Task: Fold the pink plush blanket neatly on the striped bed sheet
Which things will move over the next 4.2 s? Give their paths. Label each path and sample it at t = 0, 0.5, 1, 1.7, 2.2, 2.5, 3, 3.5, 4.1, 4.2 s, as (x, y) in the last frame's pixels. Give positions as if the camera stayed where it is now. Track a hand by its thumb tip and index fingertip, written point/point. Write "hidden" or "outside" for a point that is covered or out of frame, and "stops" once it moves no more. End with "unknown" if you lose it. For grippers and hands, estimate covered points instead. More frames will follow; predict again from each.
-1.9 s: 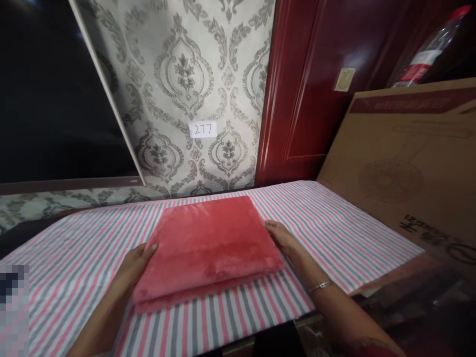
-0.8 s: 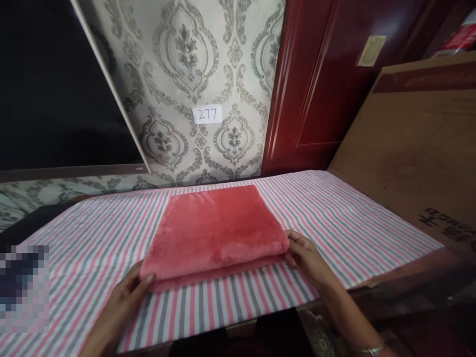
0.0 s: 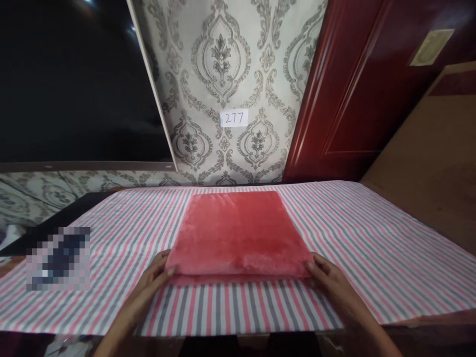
left hand: (176, 265)/(182, 256) (172, 254)/(173, 254) (230, 191)/(224, 181) (209, 200)/(202, 198) (202, 195)/(196, 192) (221, 199)/(216, 192) (224, 204)/(218, 196) (219, 205)/(216, 199) (213, 244)/(214, 225) (208, 247)/(210, 230)
right hand: (302, 261)/(299, 265) (307, 257)/(305, 257) (246, 189)/(247, 179) (249, 202)/(250, 198) (249, 196)/(251, 193) (228, 196)/(227, 193) (253, 197)/(254, 198) (253, 200)/(255, 195) (257, 241)/(253, 223) (264, 243)/(260, 227)

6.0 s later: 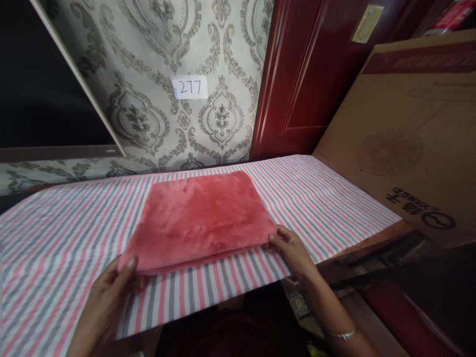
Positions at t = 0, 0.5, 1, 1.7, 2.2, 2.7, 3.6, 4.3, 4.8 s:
left hand: (138, 259)/(136, 273) (136, 266)/(132, 283) unknown
right hand: (267, 235)/(264, 233) (272, 234)/(266, 234) (267, 235)/(261, 231) (273, 235)/(271, 235) (263, 234)/(262, 230) (265, 237)/(264, 234) (263, 235)/(259, 235) (243, 197)/(240, 184) (209, 176)/(212, 174)

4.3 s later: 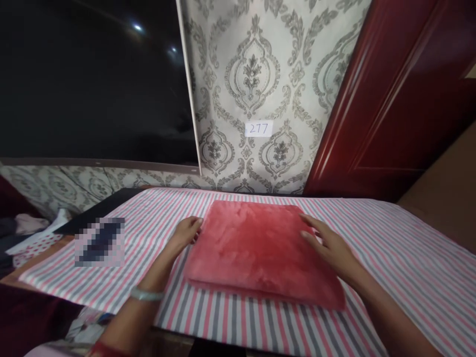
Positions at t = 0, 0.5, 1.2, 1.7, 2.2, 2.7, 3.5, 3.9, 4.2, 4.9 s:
right hand: (304, 230)/(300, 216) (265, 199)/(266, 198) (267, 205)/(270, 210) (271, 202)/(274, 201) (275, 213)/(278, 207) (262, 245)/(263, 227) (268, 244)/(266, 228) (286, 232)/(277, 217) (283, 241)/(275, 227) (281, 240)/(277, 224)

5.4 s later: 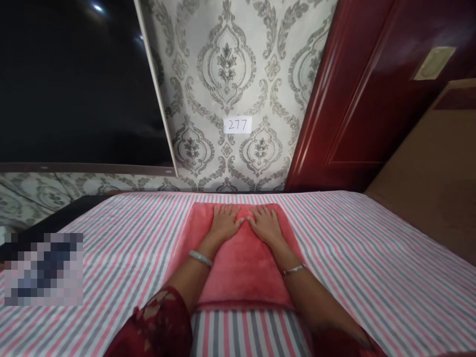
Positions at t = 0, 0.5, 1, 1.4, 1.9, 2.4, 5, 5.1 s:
pink plush blanket: (238, 252) (238, 252) (238, 252) (238, 252) (238, 252) (238, 252) (233, 275) (234, 274)
left hand: (244, 217)/(240, 206) (211, 212)/(207, 204) (219, 230)/(216, 211) unknown
right hand: (249, 215)/(250, 206) (250, 216)/(250, 207) (247, 217)/(249, 206) (241, 246)/(242, 226) (286, 260)/(285, 239) (299, 304)/(292, 272) unknown

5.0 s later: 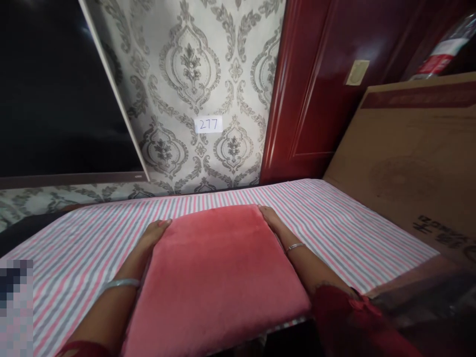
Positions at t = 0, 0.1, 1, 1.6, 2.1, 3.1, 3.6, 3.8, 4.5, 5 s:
pink plush blanket: (217, 273) (218, 271) (220, 270) (219, 270) (217, 270) (220, 272) (220, 272) (214, 210) (221, 242) (221, 242)
left hand: (174, 221)/(169, 227) (174, 220)/(170, 227) (165, 232)/(161, 235) (165, 246)/(156, 240) (172, 259)/(159, 248) (162, 255)/(154, 247) (174, 210)/(177, 213) unknown

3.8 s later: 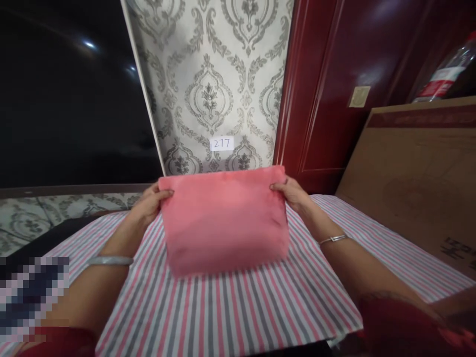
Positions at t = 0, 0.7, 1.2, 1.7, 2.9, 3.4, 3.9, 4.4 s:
pink plush blanket: (225, 220) (231, 250) stops
right hand: (268, 189)/(269, 180) (301, 261)/(293, 252) (234, 222)/(240, 211) (239, 227)/(244, 216) (249, 227)/(246, 218) (249, 225)/(247, 217) (237, 258)/(232, 242) (237, 257)/(233, 241)

